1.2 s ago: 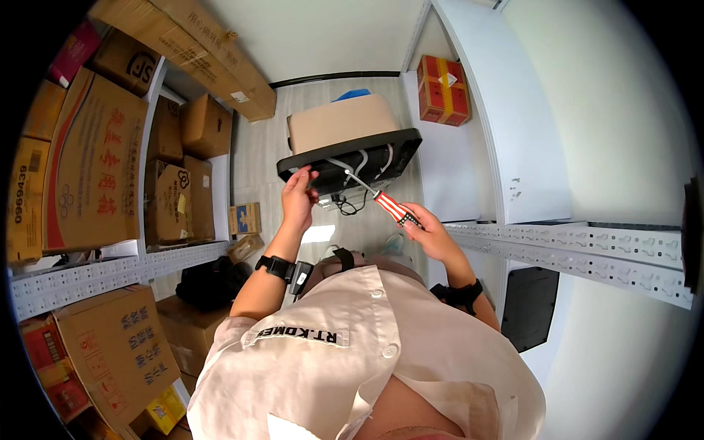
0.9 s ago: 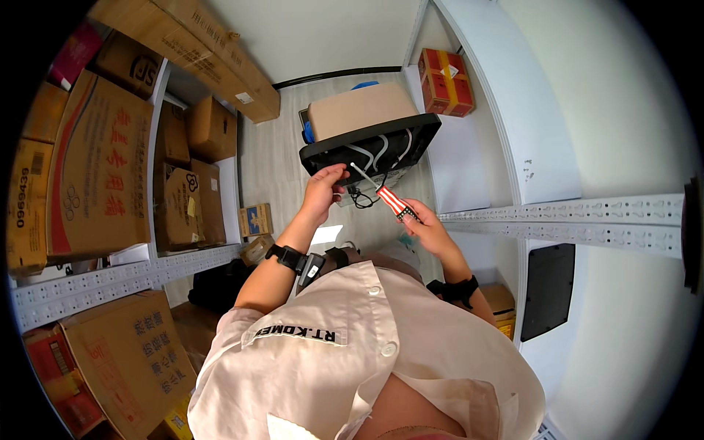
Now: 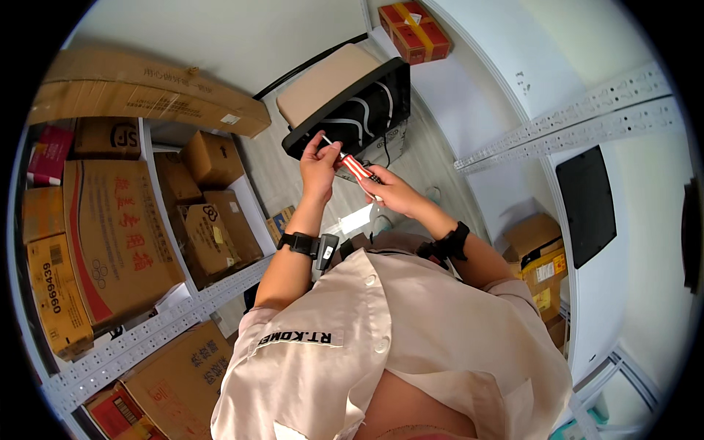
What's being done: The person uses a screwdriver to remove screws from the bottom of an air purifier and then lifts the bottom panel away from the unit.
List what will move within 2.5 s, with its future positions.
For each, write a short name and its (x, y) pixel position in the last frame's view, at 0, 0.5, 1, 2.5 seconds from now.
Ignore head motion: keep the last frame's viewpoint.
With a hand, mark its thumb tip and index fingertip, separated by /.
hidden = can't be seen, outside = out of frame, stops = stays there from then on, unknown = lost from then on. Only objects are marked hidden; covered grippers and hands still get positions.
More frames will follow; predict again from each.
left hand: (335, 143)/(324, 132) (327, 137)/(315, 126) (326, 133)/(318, 123) (309, 128)/(318, 124)
right hand: (361, 180)/(359, 178) (352, 172)/(347, 174) stops

